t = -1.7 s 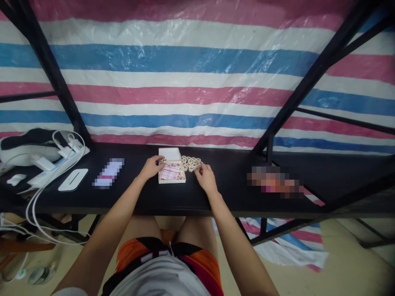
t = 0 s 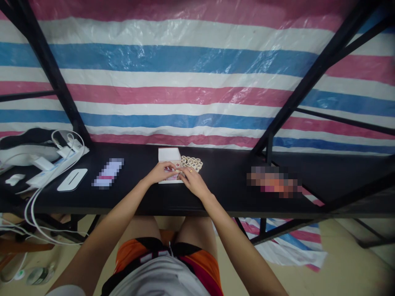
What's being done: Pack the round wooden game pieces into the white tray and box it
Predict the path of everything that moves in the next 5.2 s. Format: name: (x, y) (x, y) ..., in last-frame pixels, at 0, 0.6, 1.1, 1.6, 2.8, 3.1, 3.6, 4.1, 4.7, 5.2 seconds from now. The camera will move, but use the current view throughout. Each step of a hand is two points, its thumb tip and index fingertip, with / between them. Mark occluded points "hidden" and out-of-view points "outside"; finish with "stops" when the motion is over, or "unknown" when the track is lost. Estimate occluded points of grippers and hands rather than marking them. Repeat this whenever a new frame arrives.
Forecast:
folded white paper sheet with red lines: (171, 172) (172, 171) (171, 172) (172, 172) (172, 171) (172, 172) (173, 172) (173, 173) (169, 165) (164, 155)
round wooden piece with dark character: hidden (191, 167) (204, 170) stops
left hand: (177, 173)/(176, 171) (171, 167)/(172, 166) (169, 169)/(171, 168) (172, 173)/(171, 168) (172, 174)/(171, 169) (171, 173)/(171, 169) (173, 177)/(172, 170) (175, 180)/(174, 171) (170, 166)/(171, 166) (161, 154)/(162, 154)
right hand: (181, 176)/(176, 171) (193, 169)/(191, 166) (207, 173)/(207, 172) (205, 174)/(204, 172) stops

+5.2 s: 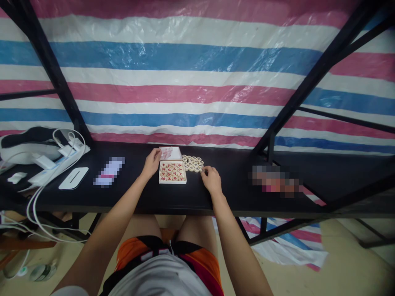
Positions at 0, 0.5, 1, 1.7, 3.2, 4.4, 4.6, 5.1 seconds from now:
folded white paper sheet with red lines: (165, 154) (154, 154) (158, 157) (168, 153) stops
left hand: (161, 153)/(162, 153) (149, 149)/(150, 151) (157, 153)/(157, 153) (169, 153)/(169, 155) (162, 163)/(162, 165) (165, 165)/(166, 165) (167, 165)/(165, 166) (167, 164)/(162, 165)
right hand: (203, 172)/(203, 170) (203, 172)/(202, 170) (203, 172)/(202, 170) (203, 172)/(202, 170) (205, 170)/(204, 169) (190, 176)/(187, 172) (188, 175)/(184, 173) (185, 177)/(182, 174)

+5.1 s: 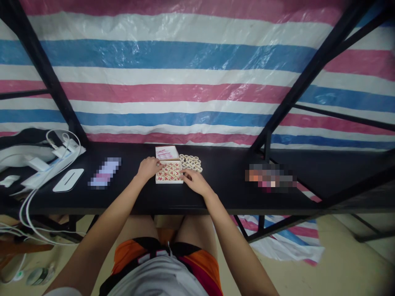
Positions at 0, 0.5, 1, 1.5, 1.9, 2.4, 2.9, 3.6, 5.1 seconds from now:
round wooden piece with red character: hidden hidden hidden hidden hidden hidden hidden (155, 162) (147, 164)
left hand: (163, 164)/(159, 165) (164, 165)/(159, 164) (162, 166)/(161, 164) (157, 160)/(156, 160) (154, 163)/(153, 164) (157, 161)/(157, 162) (164, 170)/(161, 169) (160, 163)/(160, 162) (154, 167)/(152, 164)

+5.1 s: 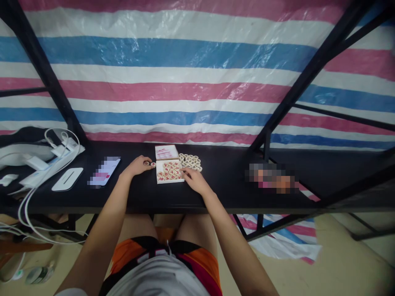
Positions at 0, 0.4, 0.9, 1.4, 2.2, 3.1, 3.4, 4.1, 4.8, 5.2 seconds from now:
left hand: (154, 166)/(152, 163) (154, 165)/(153, 163) (154, 165)/(154, 162) (153, 165)/(154, 162) (149, 167)/(156, 161) (167, 170)/(167, 169) (166, 166)/(166, 166) stops

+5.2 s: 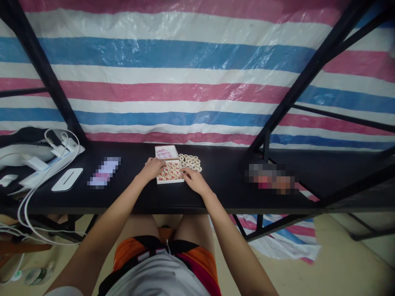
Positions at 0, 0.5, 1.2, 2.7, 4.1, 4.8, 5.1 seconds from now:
round wooden piece with red character: (164, 165) (156, 161) (142, 165) stops
left hand: (163, 167)/(166, 168) (158, 163)/(160, 161) (142, 168)/(144, 166) (163, 174)/(162, 175) (139, 163)/(141, 164) (140, 169)/(141, 163) (139, 168)/(142, 164)

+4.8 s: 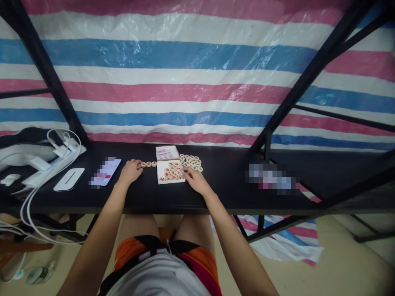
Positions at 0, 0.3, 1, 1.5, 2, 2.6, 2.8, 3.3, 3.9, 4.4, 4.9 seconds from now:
round wooden piece with red character: hidden hidden hidden hidden hidden hidden (166, 174) (146, 171) (154, 169) (154, 169) hidden
left hand: (141, 169)/(142, 163) (140, 168)/(143, 164) (143, 165)/(144, 161) (161, 174)/(162, 174) unknown

